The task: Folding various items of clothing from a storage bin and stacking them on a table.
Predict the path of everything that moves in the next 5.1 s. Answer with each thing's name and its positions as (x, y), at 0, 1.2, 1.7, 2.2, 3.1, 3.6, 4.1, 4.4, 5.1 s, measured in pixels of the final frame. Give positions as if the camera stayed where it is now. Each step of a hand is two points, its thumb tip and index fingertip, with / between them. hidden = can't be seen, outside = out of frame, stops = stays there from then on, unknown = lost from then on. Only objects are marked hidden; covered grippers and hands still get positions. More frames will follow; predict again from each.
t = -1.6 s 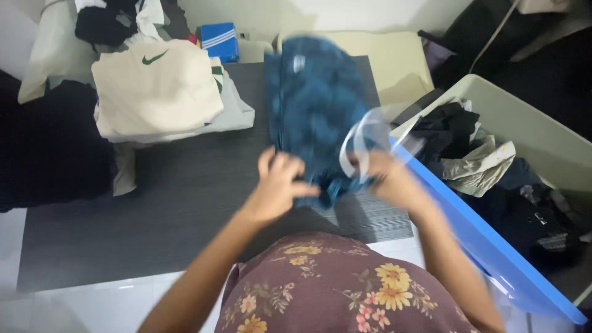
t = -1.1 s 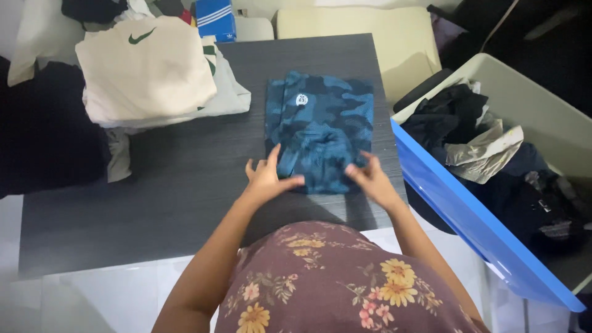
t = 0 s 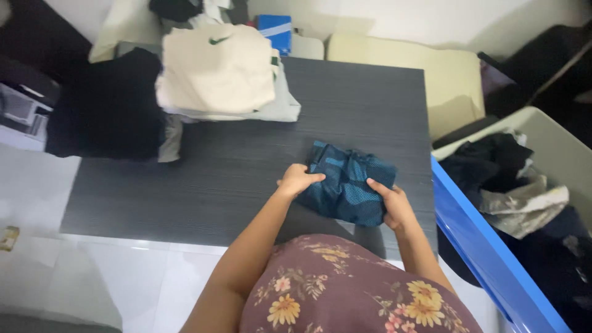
blue camouflage shorts: (350, 183) (247, 61) (256, 61) (226, 70) stops
plain black drawstring shorts: (546, 268) (546, 268) (546, 268) (526, 262) (585, 197) (479, 146) (374, 155) (352, 189) (353, 193)
left hand: (323, 176)/(309, 176) (242, 83)/(230, 59) (219, 89)/(200, 57) unknown
right hand: (371, 180)/(369, 179) (237, 114)/(248, 74) (433, 188)/(441, 181) (505, 251)/(532, 282) outside (589, 107)/outside (445, 244)/(425, 216) (391, 238)/(392, 226) (394, 205)/(393, 209)

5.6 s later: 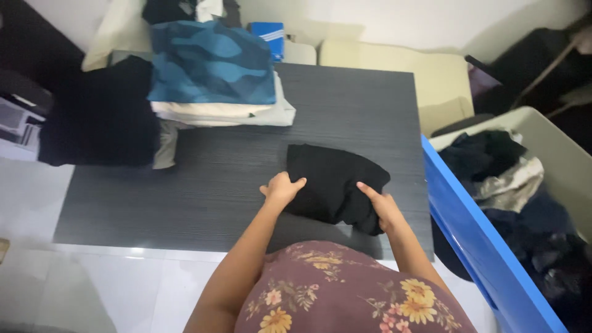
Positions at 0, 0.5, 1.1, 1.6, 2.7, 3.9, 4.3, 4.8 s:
plain black drawstring shorts: (335, 187) (249, 33) (240, 87) (234, 64) (214, 81) stops
black and gray patterned basketball shorts: (560, 273) (560, 273) (560, 273) (560, 273) (536, 254) (354, 143) (372, 166) (420, 131)
left hand: (304, 180)/(285, 181) (203, 32)/(179, 46) (219, 86)/(201, 65) (220, 75)/(200, 45) (357, 171)/(360, 149) (330, 88)/(323, 86) (419, 136)/(386, 137) (400, 93)/(417, 64)
right hand: (361, 183)/(363, 192) (305, 42)/(323, 39) (233, 121)/(239, 78) (244, 102)/(256, 58) (515, 248)/(530, 245) (449, 179)/(448, 165) (435, 123)/(437, 106) (487, 132)/(532, 59)

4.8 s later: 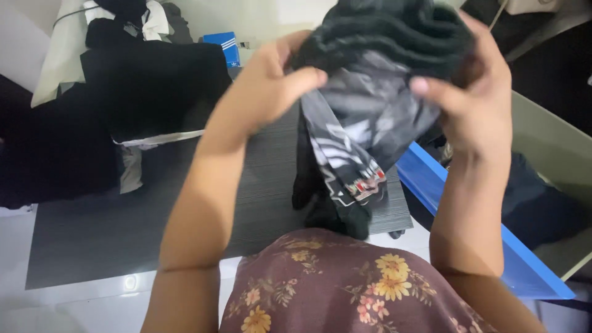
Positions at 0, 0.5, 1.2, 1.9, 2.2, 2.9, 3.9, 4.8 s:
black and gray patterned basketball shorts: (365, 111) (343, 66) (301, 170) (308, 175) (308, 186) (61, 136) hidden hidden
black elastic-waist shorts: (437, 122) (437, 122) (437, 122) (437, 122) (437, 122) (437, 122) (437, 122) (417, 179)
left hand: (322, 76)/(333, 47) (278, 99)/(291, 75) (291, 229)/(272, 184) (275, 172)/(247, 169) (293, 182)/(284, 189) (84, 171)/(67, 165) (313, 207)/(307, 205) (324, 202)/(318, 199)
right hand: (405, 97)/(429, 26) (392, 75)/(396, 53) (336, 215)/(341, 176) (338, 160)/(363, 155) (337, 168)/(347, 170) (107, 65)/(106, 36) (373, 193)/(371, 190) (449, 210)/(459, 216)

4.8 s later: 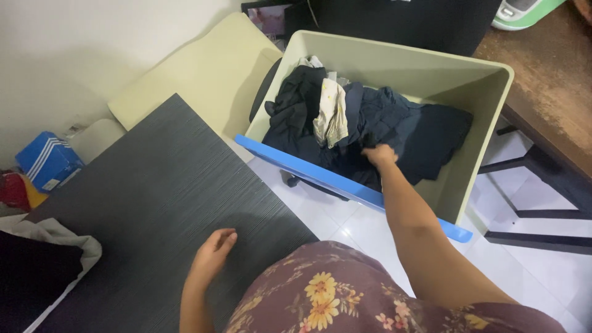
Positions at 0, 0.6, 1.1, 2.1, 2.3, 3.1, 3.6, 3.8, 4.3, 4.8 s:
black elastic-waist shorts: (319, 143) (307, 137) (238, 184) (177, 192) (174, 198) (233, 235) outside outside hidden hidden
left hand: (233, 234)/(232, 231) (251, 181)/(237, 153) (126, 218)/(137, 214) (54, 229)/(24, 212) (84, 282)/(82, 257) (209, 258)/(188, 263) outside outside (86, 279)/(41, 284) (203, 243)/(203, 235)
right hand: (363, 150)/(374, 149) (310, 124)/(288, 101) (267, 84)/(267, 77) (161, 179)/(151, 143) (212, 206)/(195, 183) (234, 231)/(246, 211) outside (46, 329)/(17, 312) (289, 179)/(287, 175) (368, 136)/(372, 139)

